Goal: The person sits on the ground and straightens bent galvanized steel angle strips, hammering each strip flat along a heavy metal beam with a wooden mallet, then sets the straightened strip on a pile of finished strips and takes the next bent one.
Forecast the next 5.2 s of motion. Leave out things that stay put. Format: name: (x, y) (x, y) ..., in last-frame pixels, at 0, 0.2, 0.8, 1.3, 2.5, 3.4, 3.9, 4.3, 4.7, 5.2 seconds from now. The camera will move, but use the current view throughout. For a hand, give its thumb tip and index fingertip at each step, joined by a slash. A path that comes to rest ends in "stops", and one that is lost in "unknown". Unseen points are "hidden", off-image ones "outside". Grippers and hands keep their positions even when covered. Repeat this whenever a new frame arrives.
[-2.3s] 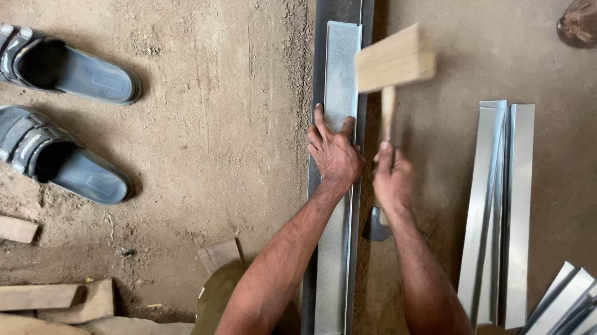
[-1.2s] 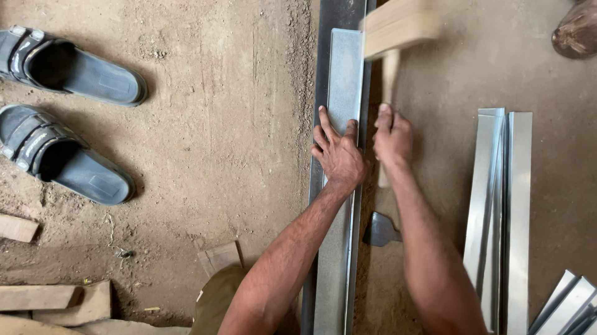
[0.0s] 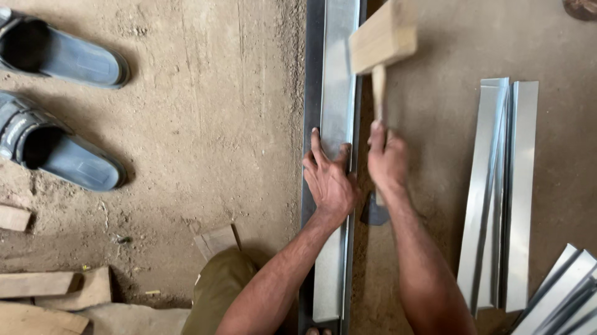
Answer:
wooden mallet: (382, 50) (401, 34) (424, 34) (426, 98) (421, 139) (447, 193) (417, 178) (418, 198) (385, 210) (405, 217)
galvanized steel angle strip: (335, 154) (335, 155) (335, 158) (337, 150) (337, 156) (336, 156) (335, 158) (336, 165) (335, 166) (334, 174)
left hand: (343, 182)/(345, 148) (348, 182)/(347, 146) (346, 183)/(347, 148) (348, 197)/(346, 164) (346, 230)/(346, 200) (343, 248)/(344, 217) (344, 258)/(342, 225) (344, 270)/(344, 237) (340, 279)/(341, 247) (343, 292)/(344, 261)
right hand: (376, 130)/(371, 146) (383, 112)/(379, 118) (387, 119)/(380, 135) (382, 166)/(375, 182) (382, 199)/(372, 205) (386, 244)/(376, 253) (376, 234)/(375, 244) (376, 257)/(373, 266) (377, 283)/(370, 294) (382, 286)/(375, 291)

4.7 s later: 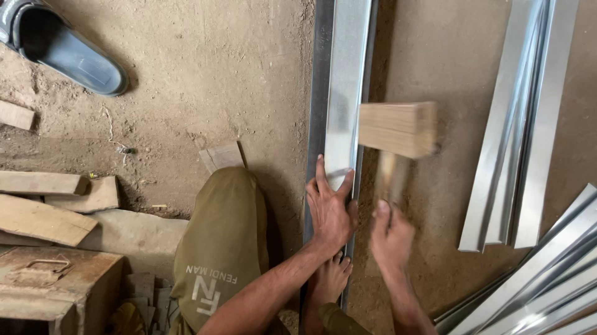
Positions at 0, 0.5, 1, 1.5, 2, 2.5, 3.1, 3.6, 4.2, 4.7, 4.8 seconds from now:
wooden mallet: (396, 135) (418, 138) (434, 156) (418, 184) (407, 224) (392, 221) (394, 203) (385, 225) (397, 250) (369, 301) (366, 303)
galvanized steel angle strip: (346, 87) (344, 95) (342, 102) (340, 114) (339, 124) (337, 134) (336, 144) (332, 144) (332, 153) (337, 103) (341, 85)
left hand: (346, 206)/(349, 174) (349, 218)/(351, 186) (345, 223)/(348, 196) (343, 229)/(345, 209) (326, 224)/(331, 210) (321, 226)/(326, 214) (314, 224)/(323, 214) (310, 221)/(319, 203) (304, 216)/(316, 202) (366, 142)/(353, 97) (357, 147)/(351, 104)
right hand: (384, 207)/(376, 222) (390, 208)/(381, 216) (385, 215)/(375, 224) (373, 228)/(377, 225) (370, 261)/(372, 258) (367, 268)/(364, 270) (369, 261)/(368, 261) (323, 251)/(331, 239) (370, 292)/(369, 291) (323, 262)/(325, 241) (325, 266)/(330, 244)

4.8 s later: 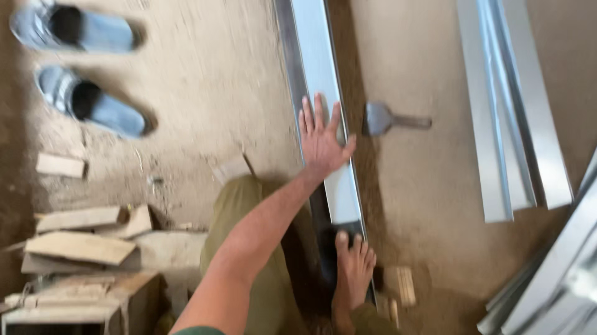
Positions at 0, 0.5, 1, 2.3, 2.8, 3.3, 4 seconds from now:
wooden mallet: (397, 288) (414, 191) outside outside outside outside (406, 29)
left hand: (352, 139)/(336, 102) (318, 10)/outside (309, 38)/outside (308, 28)/outside (307, 27)/outside (307, 29)/outside (311, 8)/outside
right hand: (348, 260)/(347, 235) (384, 200)/(378, 206) outside/(355, 25) (374, 5)/(364, 20) (370, 8)/(364, 32) (372, 22)/(365, 45) (389, 82)/(378, 105)

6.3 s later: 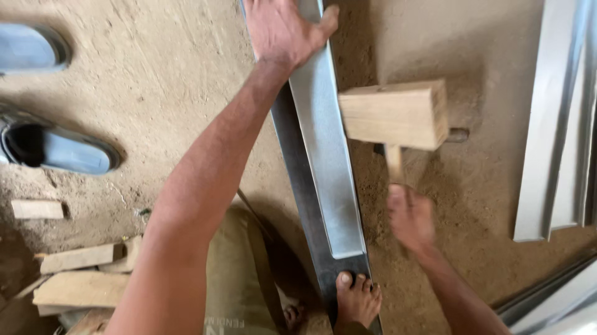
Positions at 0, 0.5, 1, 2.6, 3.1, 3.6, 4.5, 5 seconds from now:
wooden mallet: (393, 123) (426, 171) (508, 223) outside (522, 286) (547, 183) outside outside
galvanized steel angle strip: (317, 98) (323, 106) (328, 117) hidden hidden hidden (330, 67) (327, 76)
left hand: (332, 14)/outside (340, 68)/(315, 59) (343, 111)/(324, 79) unknown
right hand: (417, 184)/(403, 202) (440, 226)/(415, 231) (420, 248)/(409, 258) (418, 284)/(413, 285) (412, 236)/(416, 227) (401, 185)/(398, 208) (395, 74)/(388, 100) (391, 29)/(388, 57)

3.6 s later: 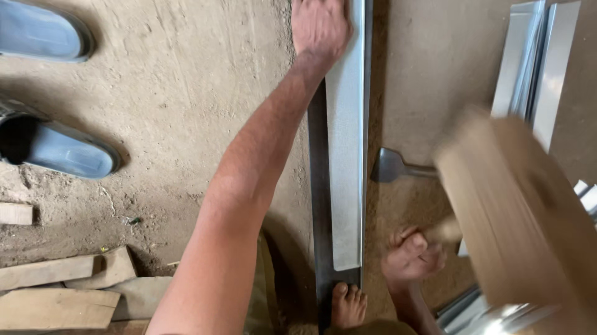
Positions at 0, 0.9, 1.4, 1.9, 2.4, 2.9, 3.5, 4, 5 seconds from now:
wooden mallet: (513, 219) (401, 17) (458, 0) outside outside (435, 207) (376, 228) stops
galvanized steel angle strip: hidden (347, 106) (346, 113) (346, 122) (345, 127) (339, 119) (319, 107) (303, 120) (323, 190)
right hand: (391, 209)/(384, 228) (406, 124)/(393, 141) (410, 91)/(398, 108) (424, 50)/(401, 78) (421, 43)/(401, 69) (404, 211)/(397, 220) (394, 166)/(404, 155) (389, 167)/(401, 153) (363, 238)/(380, 231)

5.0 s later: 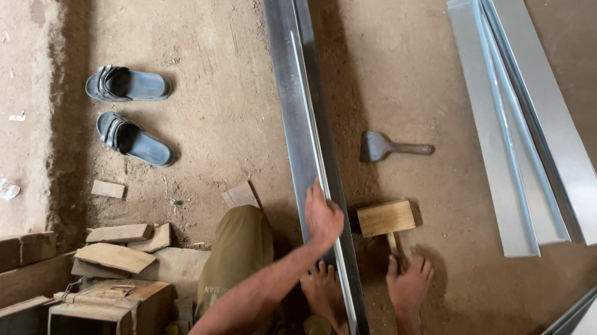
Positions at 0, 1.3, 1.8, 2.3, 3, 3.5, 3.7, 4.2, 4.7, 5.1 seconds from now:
wooden mallet: (387, 224) (343, 126) (383, 143) (348, 116) (354, 109) (348, 132) (349, 161) (354, 211) (381, 244) (356, 234)
galvanized steel angle strip: (324, 181) (334, 189) (337, 193) (334, 190) (332, 194) (334, 191) (333, 191) (330, 187) (324, 167) (320, 150)
left hand: (325, 201)/(313, 174) (313, 80)/(306, 82) (314, 80)/(306, 80) (311, 80)/(305, 80) (310, 80)/(301, 81) (310, 76)/(301, 76) (308, 75)/(300, 77) (311, 56)/(299, 59) unknown
right hand: (393, 255)/(413, 248) (352, 197)/(356, 190) (357, 209)/(360, 203) (349, 191)/(355, 182) (349, 180)/(352, 175) (354, 203)/(359, 196) (358, 229)/(364, 220) (365, 273)/(373, 263) (376, 306)/(382, 302) (366, 303)/(372, 296)

